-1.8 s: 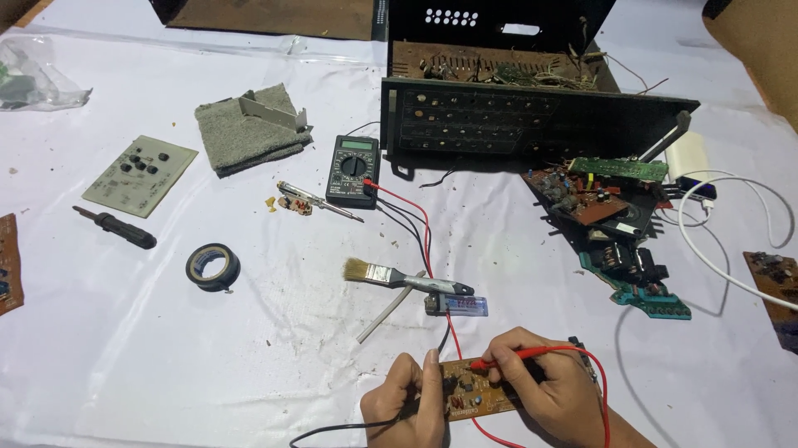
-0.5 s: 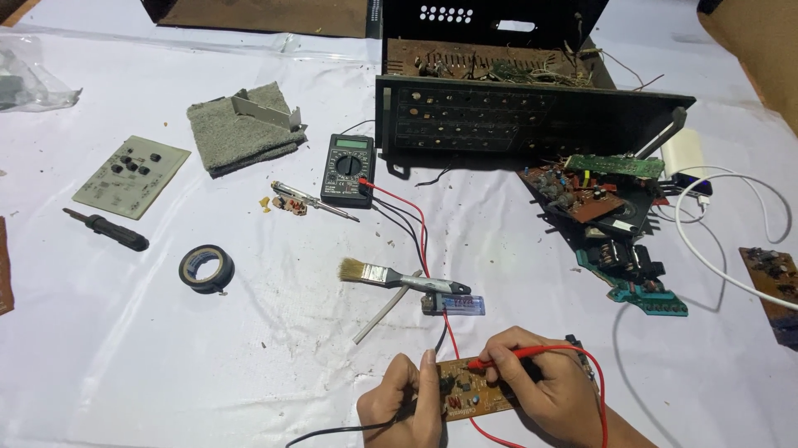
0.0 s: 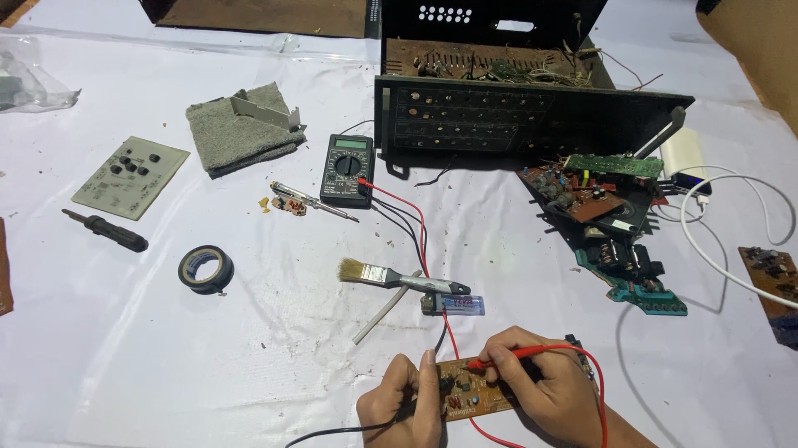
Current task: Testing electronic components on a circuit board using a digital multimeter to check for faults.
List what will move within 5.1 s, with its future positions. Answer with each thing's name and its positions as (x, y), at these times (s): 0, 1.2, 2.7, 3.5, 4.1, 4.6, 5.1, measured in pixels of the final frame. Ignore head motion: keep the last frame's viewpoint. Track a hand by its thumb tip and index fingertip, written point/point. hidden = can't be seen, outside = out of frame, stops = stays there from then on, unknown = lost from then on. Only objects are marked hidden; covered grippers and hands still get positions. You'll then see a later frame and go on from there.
red multimeter probe: (501, 358) (518, 348) (502, 372) (506, 335) (504, 332) (521, 332) (525, 337)
black multimeter probe: (410, 404) (413, 402) (421, 384) (420, 388) (418, 386) (426, 382) (440, 380)
left hand: (427, 355)/(410, 406) (428, 361)/(410, 414) (437, 345)/(415, 393) (434, 348)/(409, 394) (434, 346)/(410, 392) (441, 342)/(415, 391) (455, 337)/(447, 390)
right hand: (498, 346)/(484, 365) (506, 338)/(492, 356) (497, 360)/(497, 382) (500, 319)/(490, 343) (495, 317)/(487, 341) (516, 315)/(505, 339) (517, 322)/(508, 348)

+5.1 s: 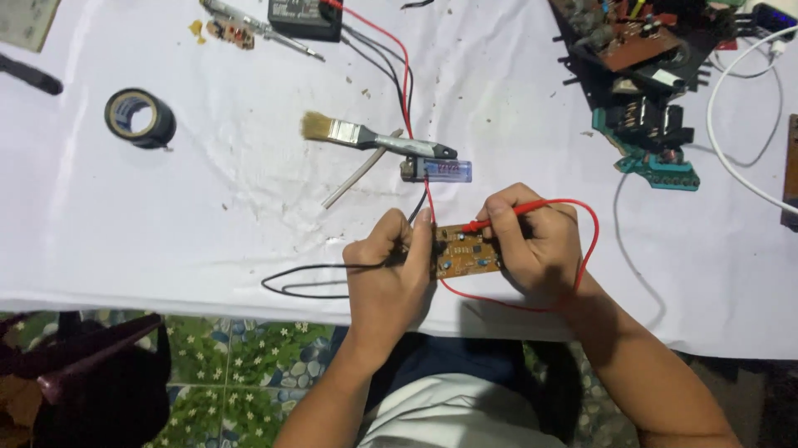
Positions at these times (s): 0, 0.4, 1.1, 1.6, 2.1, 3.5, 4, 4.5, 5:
black multimeter probe: (404, 255) (400, 257) (403, 256) (400, 256) (404, 249) (407, 235) (408, 231) (418, 233) (417, 235)
left hand: (424, 213)/(410, 264) (418, 214)/(409, 263) (418, 219)/(410, 261) (418, 215)/(411, 260) (424, 210)/(413, 254) (433, 199)/(421, 241) (432, 196)/(420, 235) (441, 198)/(432, 238) (438, 198)/(428, 240)

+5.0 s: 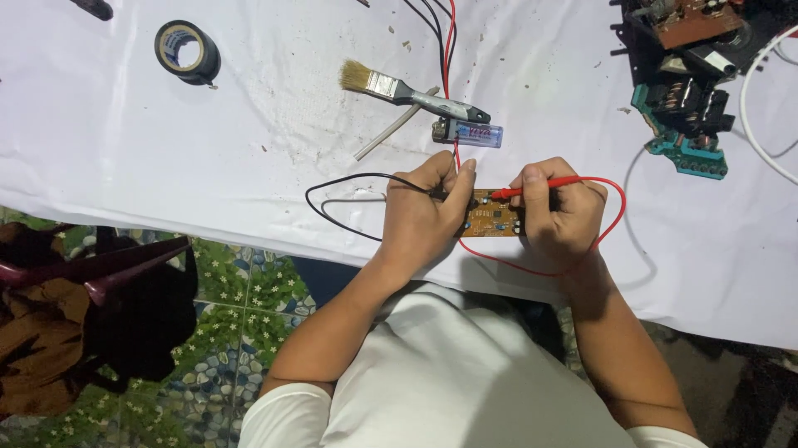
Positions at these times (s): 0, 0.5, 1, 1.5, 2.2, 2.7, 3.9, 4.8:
red multimeter probe: (532, 188) (539, 187) (566, 200) (549, 193) (545, 178) stops
black multimeter probe: (443, 195) (441, 194) (459, 202) (466, 203) (464, 198) (465, 199) (478, 199) (477, 198)
left hand: (467, 163)/(452, 201) (469, 162)/(455, 200) (489, 172)/(467, 208) (493, 167)/(473, 207) (492, 164)/(468, 201) (493, 161)/(471, 202) (506, 165)/(482, 204) (508, 165)/(482, 205)
right hand: (534, 163)/(515, 191) (539, 164)/(519, 190) (574, 177)/(550, 198) (549, 171)/(532, 195) (537, 160)/(524, 182) (539, 158)/(527, 184) (554, 155)/(537, 183) (548, 153)/(534, 180)

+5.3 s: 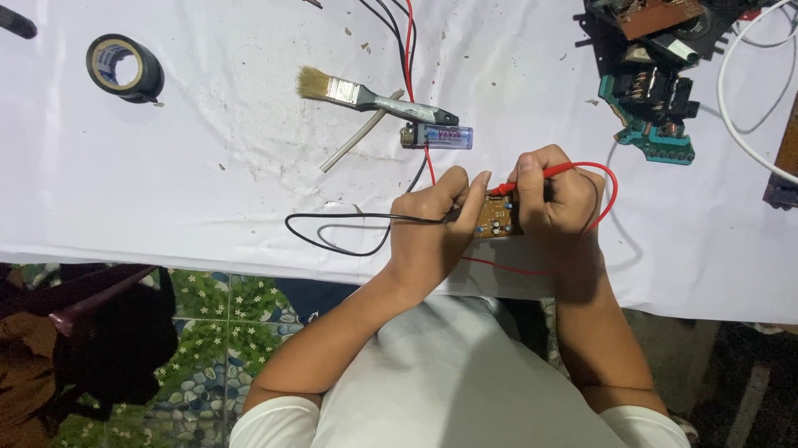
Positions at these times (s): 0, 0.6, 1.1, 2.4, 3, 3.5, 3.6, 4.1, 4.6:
red multimeter probe: (532, 177) (534, 180) (534, 180) (556, 255) (524, 257) (524, 248) stops
black multimeter probe: (454, 215) (457, 215) (456, 212) (440, 230) (454, 244) (443, 242) (442, 240) stops
left hand: (482, 178)/(457, 219) (487, 180)/(460, 220) (484, 176)/(459, 218) (474, 192)/(445, 235) (487, 205)/(458, 248) (475, 207)/(449, 247) (473, 205)/(447, 248) (471, 202)/(446, 242) (468, 201)/(446, 242)
right hand: (532, 150)/(518, 184) (536, 154)/(518, 187) (535, 153)/(519, 186) (573, 247)/(547, 252) (526, 252)/(515, 249) (529, 240)/(513, 243) (531, 238)/(517, 244) (532, 235)/(514, 240) (533, 232)/(515, 238)

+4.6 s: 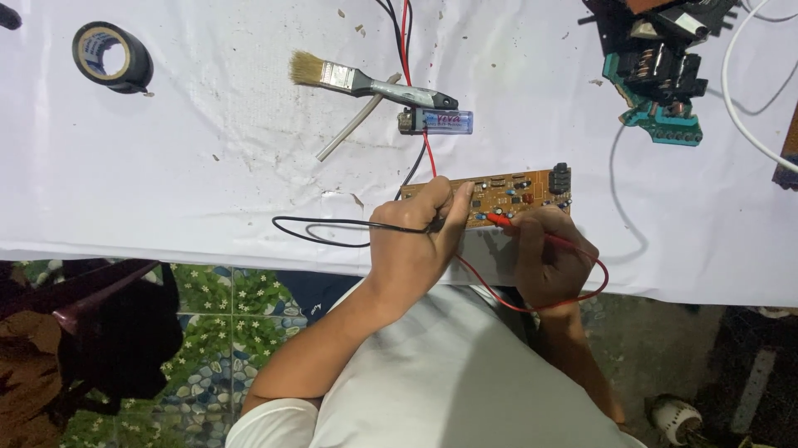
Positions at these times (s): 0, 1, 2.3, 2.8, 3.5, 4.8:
red multimeter probe: (526, 231) (535, 236) (536, 246) (531, 241) stops
black multimeter probe: (436, 224) (437, 226) (444, 225) (455, 219) (452, 216) (458, 198)
left hand: (467, 187)/(445, 229) (469, 191)/(442, 231) (476, 193)/(448, 233) (488, 186)/(458, 221) (487, 183)/(455, 217) (485, 178)/(461, 204)
right hand: (534, 218)/(516, 224) (553, 226)/(531, 229) (547, 232)/(525, 238) (534, 227)/(517, 230) (541, 223)/(519, 237) (541, 223)/(519, 236)

